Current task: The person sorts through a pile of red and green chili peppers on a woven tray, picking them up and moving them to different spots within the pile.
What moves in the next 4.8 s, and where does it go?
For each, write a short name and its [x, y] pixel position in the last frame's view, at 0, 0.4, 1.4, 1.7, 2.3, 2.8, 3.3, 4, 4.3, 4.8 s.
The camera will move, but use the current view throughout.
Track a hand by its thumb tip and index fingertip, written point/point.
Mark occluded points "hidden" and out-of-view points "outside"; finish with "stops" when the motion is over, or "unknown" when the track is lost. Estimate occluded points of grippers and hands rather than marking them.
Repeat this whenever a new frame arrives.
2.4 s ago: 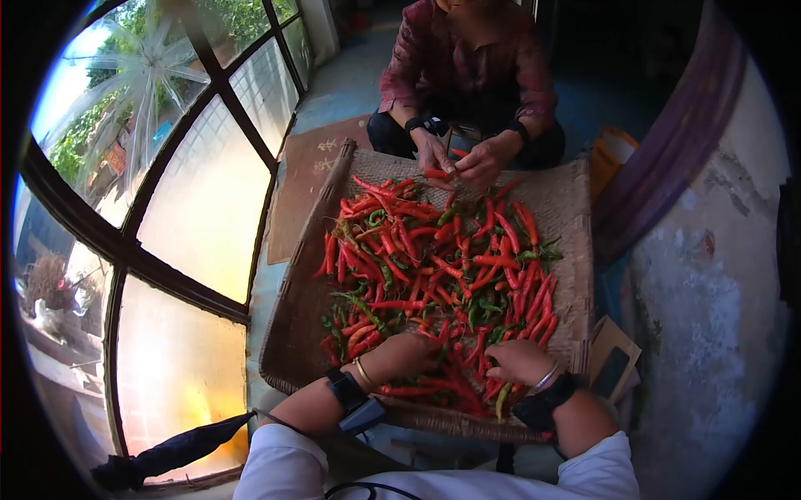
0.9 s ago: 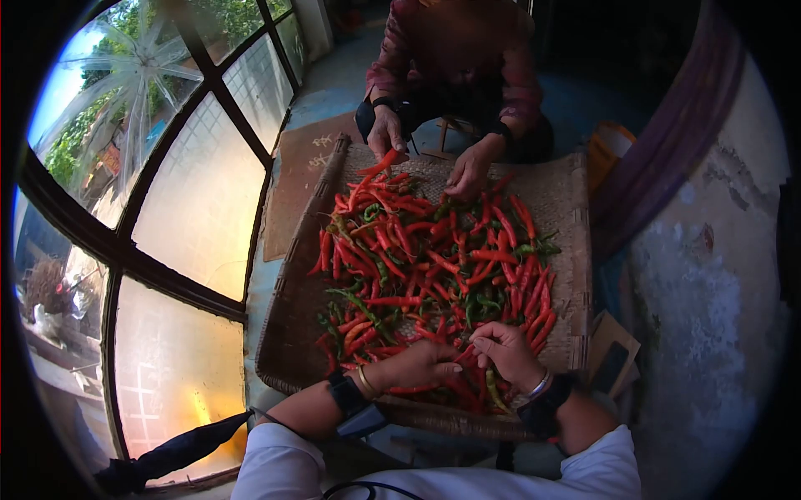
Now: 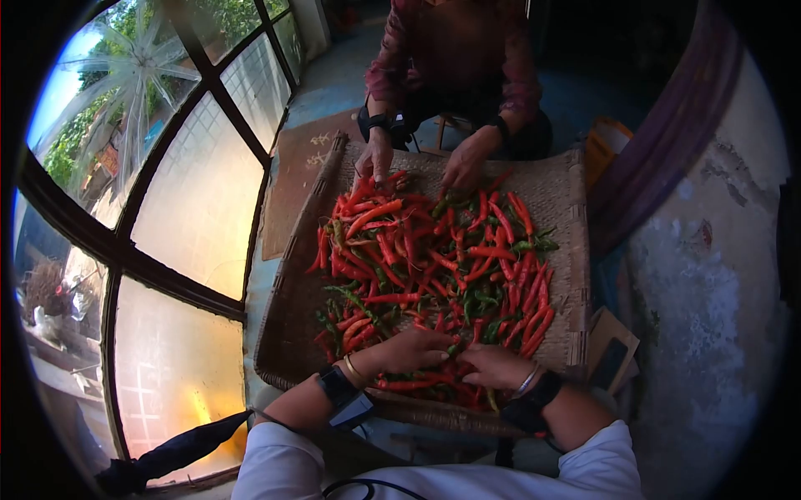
slender red chili pepper: hidden hidden [495, 280] [479, 271] [479, 271] [479, 271] [479, 271] [479, 271] [479, 271] hidden
small green chili pepper: hidden hidden hidden hidden [452, 354] [459, 348] [486, 331] hidden hidden hidden
left hand: [446, 352]/[453, 336] [443, 374]/[452, 357] [446, 338]/[450, 340] [447, 353]/[451, 344] [438, 377]/[439, 365] [453, 350]/[454, 347] [445, 357]/[447, 350] [426, 333]/[425, 316] [393, 289]/[397, 264] [430, 326]/[418, 315]
right hand: [465, 381]/[458, 363] [477, 375]/[474, 365] [534, 277]/[525, 267] [501, 305]/[498, 290] [463, 383]/[462, 370] [460, 346]/[457, 338] [490, 310]/[488, 316] [462, 351]/[458, 335] [462, 352]/[459, 339] [455, 338]/[453, 325]

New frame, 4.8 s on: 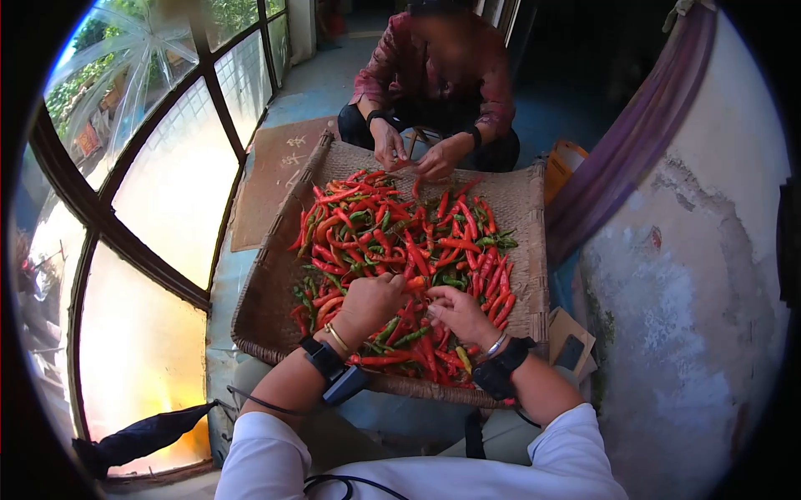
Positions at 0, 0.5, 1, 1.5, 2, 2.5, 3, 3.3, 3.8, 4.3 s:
long orange-red chili pepper: [414, 284] [395, 290] [394, 290] [419, 308] [422, 291] [483, 223] hidden hidden hidden hidden
left hand: [407, 297]/[396, 287] [396, 304]/[379, 300] [402, 303]/[384, 302] [423, 318]/[418, 326] [405, 300]/[408, 310] [376, 274]/[376, 271] [357, 279]/[352, 254] [347, 276]/[345, 268] [403, 311]/[398, 297] [406, 317]/[398, 309]
right hand: [431, 307]/[427, 298] [410, 286]/[398, 296] [465, 252]/[464, 256] [419, 307]/[415, 302] [443, 284]/[438, 282] [498, 244]/[486, 242] [460, 274]/[450, 269] [451, 280]/[441, 278] [421, 305]/[414, 297] [419, 321]/[420, 308]

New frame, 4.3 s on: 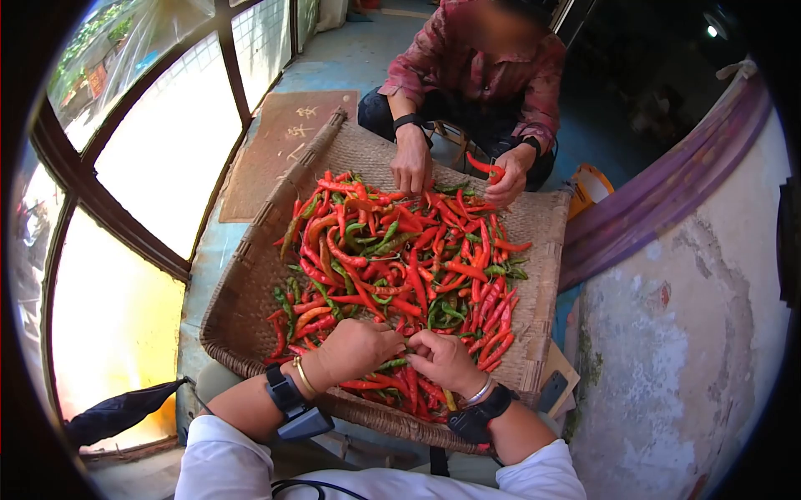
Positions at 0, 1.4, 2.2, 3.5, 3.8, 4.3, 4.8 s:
left hand: [397, 355]/[390, 345] [340, 288]/[348, 275] [369, 310]/[365, 304] [376, 342]/[377, 329] [382, 332]/[395, 318] [395, 338]/[409, 326] [409, 351]/[419, 333]
right hand: [410, 358]/[414, 344] [450, 320]/[440, 314] [426, 332]/[418, 324] [476, 303]/[464, 298] [448, 320]/[435, 315] [422, 334]/[413, 330] [408, 348]/[408, 333]

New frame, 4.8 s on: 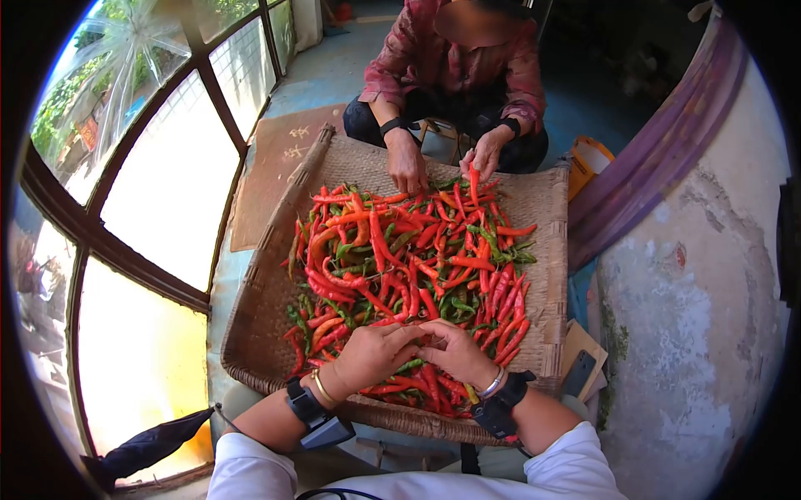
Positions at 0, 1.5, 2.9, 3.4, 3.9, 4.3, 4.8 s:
left hand: [417, 350]/[424, 331] [415, 345]/[415, 333] [394, 327]/[396, 313] [396, 323]/[395, 310] [398, 330]/[398, 316] stops
right hand: [418, 347]/[416, 332] [418, 352]/[412, 334] [500, 283]/[481, 288] [698, 409]/[657, 455] [706, 407]/[671, 455] [698, 408]/[655, 450] [628, 468]/[594, 478]

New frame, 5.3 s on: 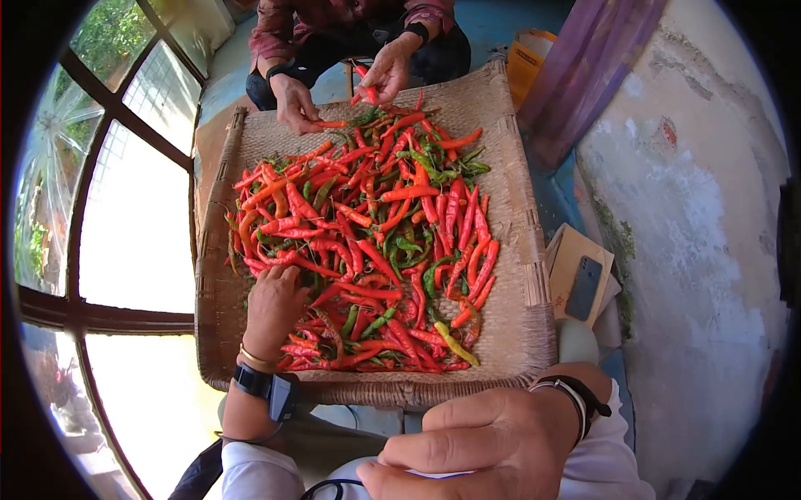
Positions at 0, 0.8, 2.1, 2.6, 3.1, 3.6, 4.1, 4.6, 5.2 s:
tapered red chili pepper: hidden hidden hidden [352, 314] [371, 238] hidden hidden hidden hidden
left hand: [303, 292]/[295, 272] [283, 295]/[286, 288] [315, 307]/[312, 295] [342, 307]/[344, 307] [274, 256]/[279, 253] [277, 259]/[255, 230] [279, 266]/[276, 253] [311, 288]/[305, 279] [355, 322]/[347, 308]
right hand: outside [364, 304]/[356, 302] [364, 319]/[359, 311] [354, 324]/[352, 314] [384, 252]/[376, 251] [385, 266]/[375, 262] [378, 283]/[369, 281] [371, 297]/[364, 292] [364, 294]/[364, 296]

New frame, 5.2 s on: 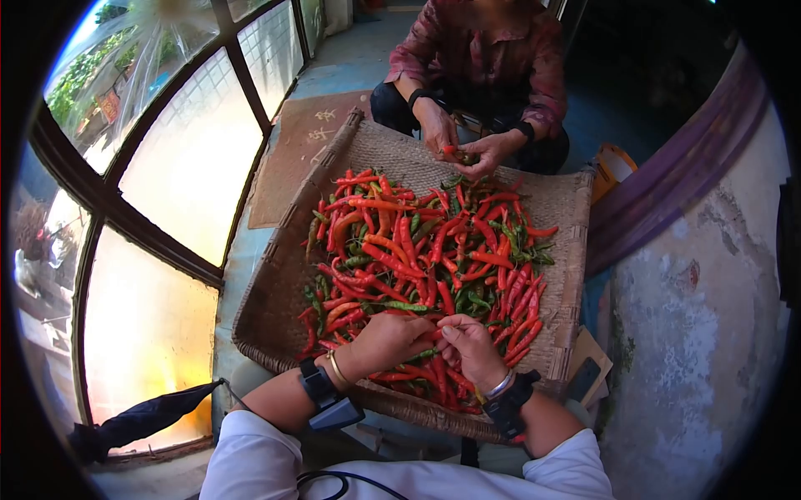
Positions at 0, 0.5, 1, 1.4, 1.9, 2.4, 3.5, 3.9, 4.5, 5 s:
thick red chili pepper: hidden hidden hidden [434, 301] [443, 329] hidden hidden hidden hidden hidden
tapered orange-red chili pepper: hidden hidden hidden hidden hidden hidden [427, 351] [433, 342] [518, 255] hidden
left hand: [429, 345]/[426, 332] [382, 292]/[382, 281] [378, 282]/[387, 267] [418, 314]/[417, 299] [432, 344]/[433, 326] [401, 309]/[404, 290] [423, 323]/[420, 320] [427, 323]/[422, 322] [411, 319]/[407, 311] [403, 322]/[411, 305]
right hand: [447, 326]/[442, 328] [528, 278]/[513, 270] [473, 310]/[462, 307] [450, 329]/[443, 317] [468, 311]/[464, 314] [499, 294]/[487, 286] [433, 344]/[421, 333] [432, 346]/[425, 348] [521, 280]/[513, 265] [461, 320]/[451, 315]

